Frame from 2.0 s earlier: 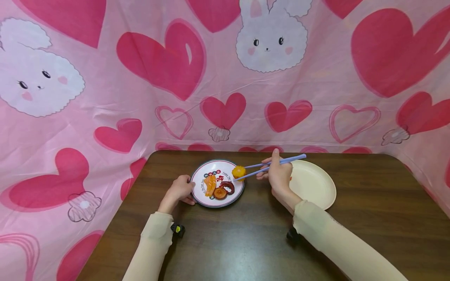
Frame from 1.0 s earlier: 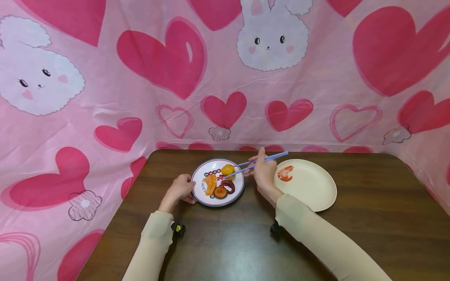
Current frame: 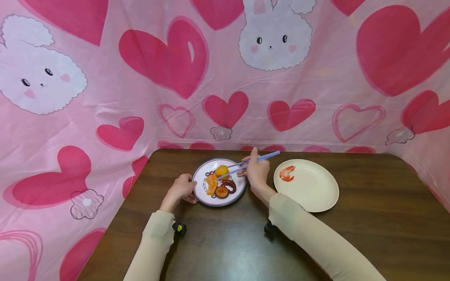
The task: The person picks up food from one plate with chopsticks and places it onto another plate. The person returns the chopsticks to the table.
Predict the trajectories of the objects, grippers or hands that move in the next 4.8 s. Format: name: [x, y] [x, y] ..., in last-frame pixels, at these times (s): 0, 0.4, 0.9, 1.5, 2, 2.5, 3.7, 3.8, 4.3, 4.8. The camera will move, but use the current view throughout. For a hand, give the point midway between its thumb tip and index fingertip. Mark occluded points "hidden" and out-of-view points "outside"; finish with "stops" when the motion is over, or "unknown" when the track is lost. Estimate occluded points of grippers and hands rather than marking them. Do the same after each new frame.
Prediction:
lavender chopsticks: [247, 164] [248, 164] [249, 164] [250, 164] [250, 164] [249, 165] [245, 167] [245, 167] [245, 167] [257, 165]

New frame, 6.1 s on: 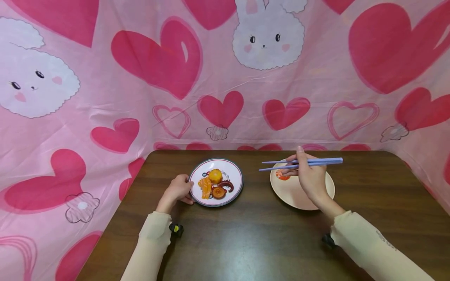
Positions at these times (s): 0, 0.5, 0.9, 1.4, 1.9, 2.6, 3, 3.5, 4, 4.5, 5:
lavender chopsticks: [300, 164] [318, 161] [318, 162] [316, 162] [312, 160] [307, 156] [310, 155] [312, 154] [317, 152] [317, 152] [319, 156]
right hand: [294, 154] [307, 151] [307, 155] [304, 159] [301, 160] [297, 156] [301, 154] [303, 150] [309, 148] [310, 149] [314, 151]

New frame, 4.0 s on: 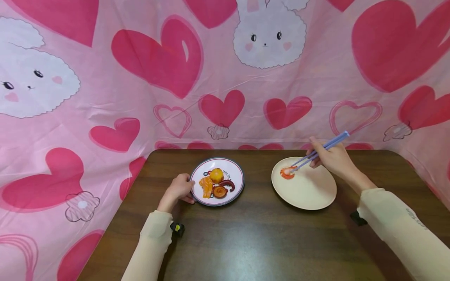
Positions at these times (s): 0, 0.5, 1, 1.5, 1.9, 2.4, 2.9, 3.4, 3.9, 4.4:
lavender chopsticks: [319, 151] [318, 152] [320, 156] [322, 159] [323, 160] [325, 160] [327, 160] [329, 160] [325, 160] [321, 160]
right hand: [311, 147] [311, 148] [316, 151] [317, 153] [319, 154] [321, 153] [323, 153] [323, 152] [320, 151] [315, 151]

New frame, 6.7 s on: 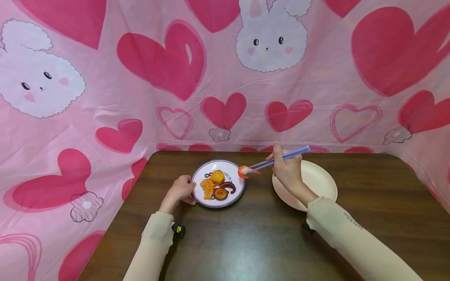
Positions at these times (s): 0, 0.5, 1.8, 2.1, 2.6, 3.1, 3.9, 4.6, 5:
lavender chopsticks: [276, 159] [268, 159] [251, 161] [249, 162] [246, 162] [244, 164] [247, 163] [251, 164] [252, 164]
orange and white shrimp: [245, 171] [238, 171] [230, 175] stops
right hand: [272, 152] [264, 151] [247, 155] [245, 154] [240, 157] [240, 158] [240, 157] [246, 156] [247, 157]

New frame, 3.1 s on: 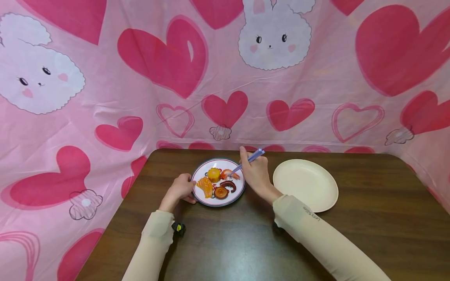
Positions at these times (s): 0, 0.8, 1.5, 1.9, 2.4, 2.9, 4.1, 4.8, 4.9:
lavender chopsticks: [245, 163] [249, 162] [252, 163] [254, 163] [258, 166] [264, 170] [292, 187] [290, 189] [288, 189]
right hand: [241, 157] [241, 156] [248, 155] [248, 156] [257, 159] [266, 161] [285, 183] [282, 186] [280, 186]

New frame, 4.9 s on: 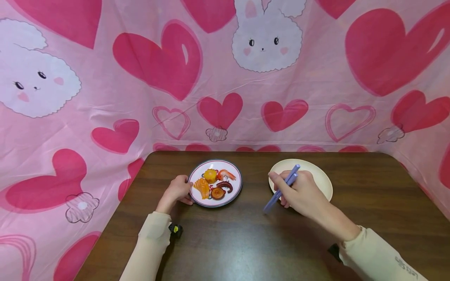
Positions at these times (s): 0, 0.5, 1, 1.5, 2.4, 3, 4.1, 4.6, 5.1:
lavender chopsticks: [282, 188] [283, 197] [294, 217] [295, 223] [268, 223] [258, 226] [260, 228] stops
right hand: [275, 185] [275, 196] [284, 222] [285, 227] [258, 232] [254, 240] [262, 236] stops

